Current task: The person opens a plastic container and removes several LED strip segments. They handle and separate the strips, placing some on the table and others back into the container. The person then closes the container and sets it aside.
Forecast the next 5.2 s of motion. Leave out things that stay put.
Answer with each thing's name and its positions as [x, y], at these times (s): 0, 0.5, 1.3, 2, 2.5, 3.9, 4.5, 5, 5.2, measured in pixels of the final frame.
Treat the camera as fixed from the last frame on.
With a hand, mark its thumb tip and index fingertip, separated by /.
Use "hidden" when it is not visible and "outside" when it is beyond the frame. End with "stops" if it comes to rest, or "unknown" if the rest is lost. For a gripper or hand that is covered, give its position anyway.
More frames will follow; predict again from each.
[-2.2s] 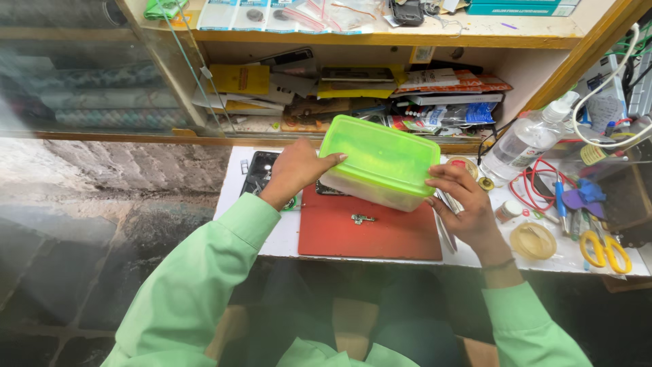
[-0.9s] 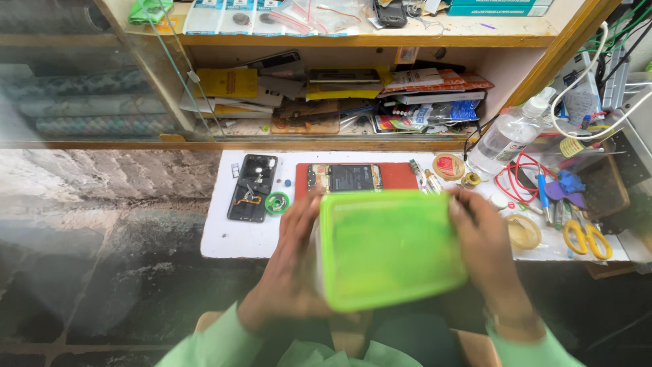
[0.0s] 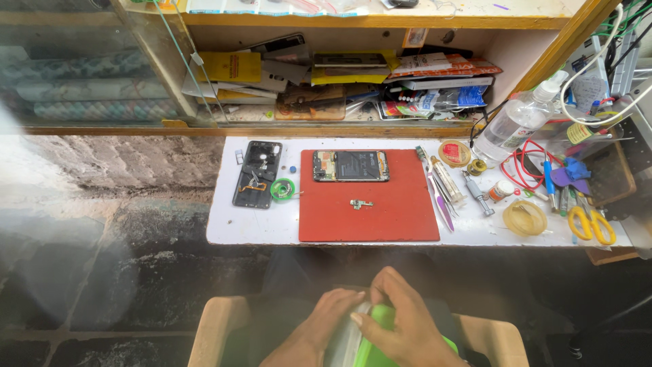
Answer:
translucent plastic container: [348, 342] [366, 286] [371, 163] stops
green plastic lid: [392, 342] [485, 272] [608, 179] [549, 177] [539, 184] stops
bunch of clear component strips: hidden [360, 273] [375, 154] [373, 155] [375, 155] [366, 159] [397, 138] [416, 144] [434, 143]
strip bundle with red band: hidden [359, 296] [375, 164] [370, 172] [357, 167] stops
black component strip: hidden hidden [372, 141] [367, 142] [357, 148] stops
left hand: outside/[357, 291] [328, 332]/[306, 236] [345, 185]/[316, 123] [338, 198]/[303, 132] [324, 200]/[289, 158] [322, 197]/[319, 179] [322, 197]/[319, 179] [322, 202]/[318, 172] [323, 201]/[313, 169]

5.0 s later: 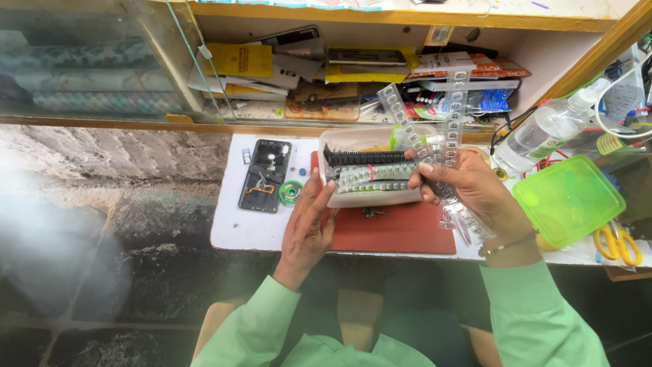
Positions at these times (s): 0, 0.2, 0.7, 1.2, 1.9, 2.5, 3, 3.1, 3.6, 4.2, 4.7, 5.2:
bunch of clear component strips: [440, 158] [460, 158] [509, 200] [440, 193] [485, 211] [491, 218] [486, 220] [486, 220] [486, 221] [475, 219] stops
left hand: [334, 211]/[331, 182] [335, 210]/[327, 178] [344, 241]/[335, 220] [336, 265]/[331, 256] [235, 229]/[232, 225] [357, 226]/[362, 219] stops
right hand: [426, 164]/[410, 153] [448, 167]/[435, 156] [484, 208]/[478, 199] [418, 204]/[419, 172] [454, 210]/[470, 210] [455, 217]/[472, 217] [451, 220]/[467, 220] [451, 221]/[467, 220] [450, 223]/[465, 222] [443, 223]/[457, 221] stops

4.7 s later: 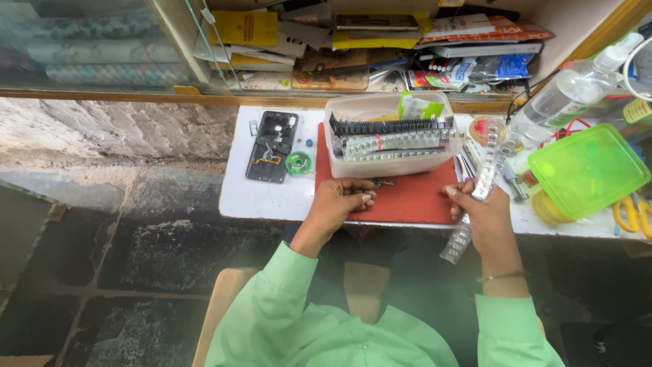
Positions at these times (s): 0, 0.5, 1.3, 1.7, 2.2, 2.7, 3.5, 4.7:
bunch of clear component strips: [483, 186] [479, 185] [480, 188] [481, 189] [482, 187] [482, 190] [483, 190] [449, 229]
left hand: [366, 196]/[372, 187] [365, 196]/[370, 188] [364, 194]/[365, 178] [362, 193]/[365, 184] [362, 194]/[366, 183] [362, 193]/[368, 188] [362, 197]/[362, 193] [354, 199]/[354, 194]
right hand: [453, 192]/[466, 191] [449, 190]/[462, 189] [452, 193]/[463, 191] [452, 194]/[464, 193] [453, 194]/[465, 192] [454, 196]/[466, 194] [456, 195]/[468, 193] [429, 231]/[426, 225]

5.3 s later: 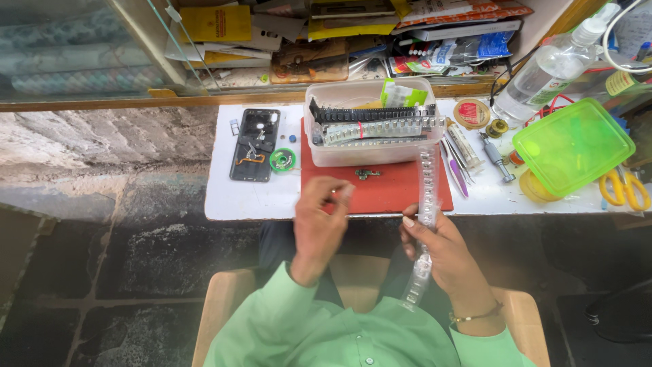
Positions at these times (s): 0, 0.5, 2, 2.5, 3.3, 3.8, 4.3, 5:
bunch of clear component strips: [428, 214] [394, 225] [386, 217] [390, 217] [394, 216] [388, 220] [361, 234] [241, 132]
left hand: [352, 191]/[346, 183] [394, 208]/[400, 197] [384, 209]/[397, 201] [384, 207]/[399, 200] [393, 216]/[411, 213] [388, 220]/[405, 217] [381, 250]/[372, 241] [254, 136]/[233, 131]
right hand: [409, 223]/[406, 217] [398, 242]/[387, 217] [394, 230]/[393, 223] [399, 232]/[401, 226] [402, 234]/[402, 230] [403, 238]/[398, 229] [394, 221]/[370, 208] [387, 223]/[370, 217]

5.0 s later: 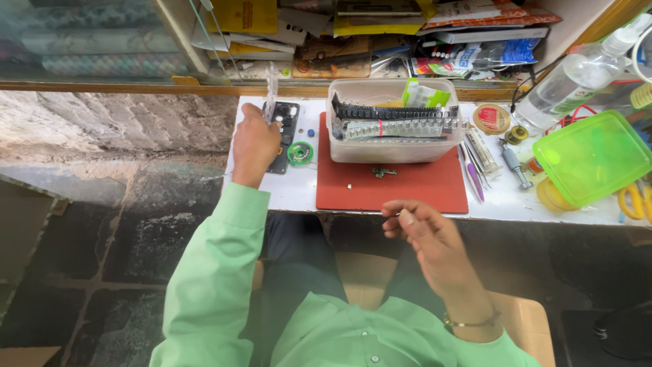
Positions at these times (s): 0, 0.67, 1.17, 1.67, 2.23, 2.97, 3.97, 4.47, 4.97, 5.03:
bunch of clear component strips: [266, 117] [267, 125] [236, 173] stops
strip bundle with red band: [385, 128] [384, 122] [406, 68] [291, 103] [280, 132] [266, 137] stops
black component strip: [392, 112] [392, 112] [392, 112] [392, 112] [388, 114] [401, 83] [307, 135] [270, 131] [270, 118] [270, 118]
single clear component strip: hidden hidden hidden hidden hidden [379, 115] [379, 115] [376, 113] [389, 69] [402, 58]
left hand: [278, 123]/[258, 115] [288, 128]/[263, 105] [298, 128]/[278, 111] [304, 88]/[295, 81] [290, 120]/[266, 106] [283, 120]/[265, 110] [311, 135]/[293, 109] [282, 110]/[268, 91] [288, 113]/[269, 96] [287, 113]/[267, 96]
right hand: [408, 216]/[390, 209] [400, 128]/[397, 108] [417, 87]/[423, 68] [334, 143]/[338, 115] [394, 132]/[396, 105] [430, 104]/[441, 97] [409, 169]/[419, 160] [388, 130]/[388, 105] [396, 100]/[405, 91] [403, 90]/[411, 83]

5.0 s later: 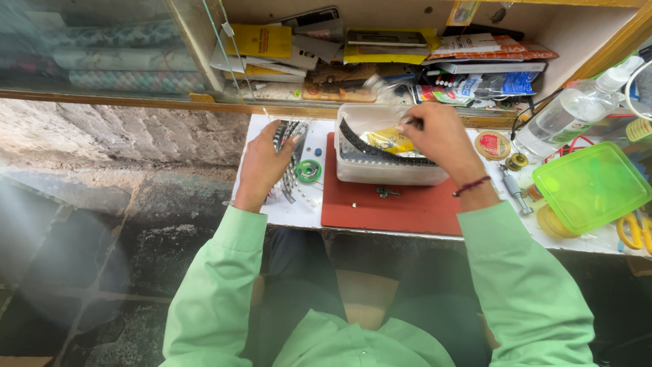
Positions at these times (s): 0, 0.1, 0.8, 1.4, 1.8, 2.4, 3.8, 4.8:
black component strip: [278, 143] [278, 142] [273, 153] [268, 163] stops
single clear component strip: [393, 100] [406, 91] [358, 134] [255, 133] [260, 148] [263, 136] stops
black component strip: [377, 152] [377, 152] [377, 152] [377, 152] [370, 155] [365, 146] [379, 197] [394, 196]
left hand: [295, 138]/[277, 121] [295, 137]/[275, 121] [298, 142]/[293, 134] [260, 152]/[250, 139] [270, 151]/[260, 150] [265, 158]/[256, 154] [348, 184]/[351, 171] [333, 184]/[334, 172]
right hand: [399, 128]/[407, 121] [405, 120]/[413, 113] [356, 136]/[356, 129] [383, 145]/[389, 133] [375, 168]/[380, 146] [369, 148]/[375, 140] [423, 229]/[434, 206] [466, 222]/[457, 210]

